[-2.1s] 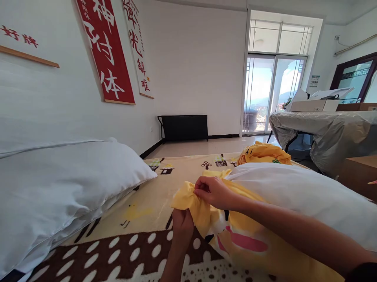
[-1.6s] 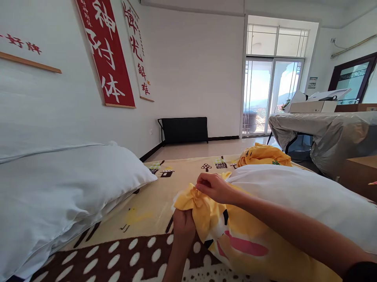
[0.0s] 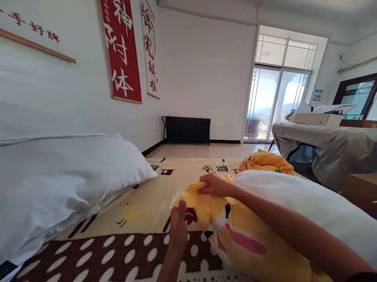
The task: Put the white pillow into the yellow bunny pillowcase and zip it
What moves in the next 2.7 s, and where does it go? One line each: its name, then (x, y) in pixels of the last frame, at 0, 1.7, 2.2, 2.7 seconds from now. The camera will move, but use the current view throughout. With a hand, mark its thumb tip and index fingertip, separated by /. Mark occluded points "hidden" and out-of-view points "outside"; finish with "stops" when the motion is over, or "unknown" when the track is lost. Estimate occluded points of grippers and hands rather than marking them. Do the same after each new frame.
yellow bunny pillowcase: (236, 227) (203, 226) (238, 216) (218, 217)
left hand: (188, 197)/(194, 200) (158, 186)/(159, 188) unknown
right hand: (199, 193)/(209, 189) (237, 265)/(239, 246) (260, 202)/(259, 203) (257, 200)/(241, 201)

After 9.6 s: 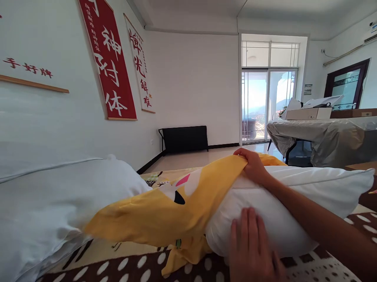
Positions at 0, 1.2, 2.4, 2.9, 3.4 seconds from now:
yellow bunny pillowcase: (180, 208) (215, 197) (229, 207) (204, 202) (220, 213)
white pillow: (277, 211) (346, 243) (321, 236) (301, 207) (270, 196)
right hand: (242, 166)/(235, 160) (280, 180)/(271, 180) (299, 201)/(291, 184) (284, 155)/(290, 163) (237, 177)/(226, 172)

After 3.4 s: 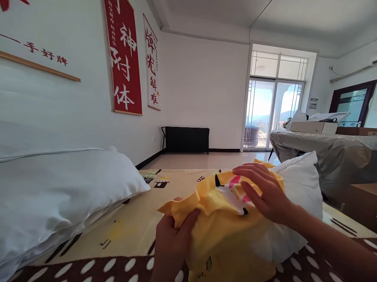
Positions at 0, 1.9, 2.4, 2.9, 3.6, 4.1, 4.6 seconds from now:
yellow bunny pillowcase: (224, 219) (228, 213) (229, 216) (227, 216) (229, 215) stops
white pillow: (283, 208) (288, 215) (284, 217) (288, 216) (289, 216) (293, 215) (289, 213)
right hand: (246, 183)/(235, 176) (195, 212)/(188, 215) (193, 214)/(188, 221) (196, 207)/(196, 210) (199, 205)/(197, 209) (195, 207)/(192, 214) (194, 205)/(193, 212)

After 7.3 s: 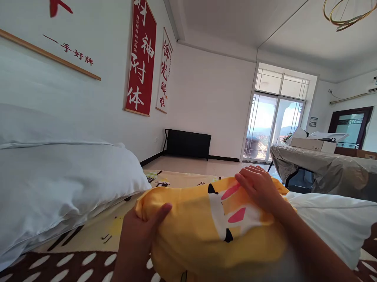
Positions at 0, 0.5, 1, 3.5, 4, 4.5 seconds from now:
yellow bunny pillowcase: (212, 223) (210, 235) (222, 226) (199, 220) (200, 217) (204, 202)
white pillow: (306, 231) (314, 233) (315, 236) (307, 235) (289, 233) (286, 227)
right hand: (234, 176)/(242, 188) (199, 232)/(205, 224) (228, 189)/(221, 192) (244, 207)/(239, 205) (255, 178)/(252, 180) (257, 173)/(255, 178)

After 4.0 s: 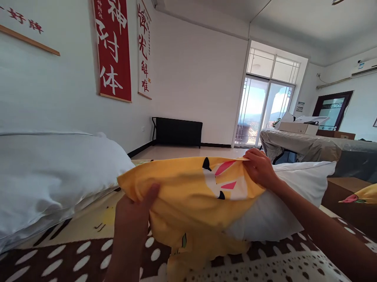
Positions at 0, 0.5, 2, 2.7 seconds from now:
yellow bunny pillowcase: (191, 200) (195, 187) (188, 177) (196, 180)
white pillow: (274, 205) (272, 200) (272, 219) (286, 215)
left hand: (160, 181)/(155, 185) (193, 209)/(191, 195) (188, 195)/(186, 186) (236, 172)/(239, 168)
right hand: (245, 161)/(242, 162) (246, 156)/(245, 160) (245, 179)/(241, 161) (255, 222)/(243, 192)

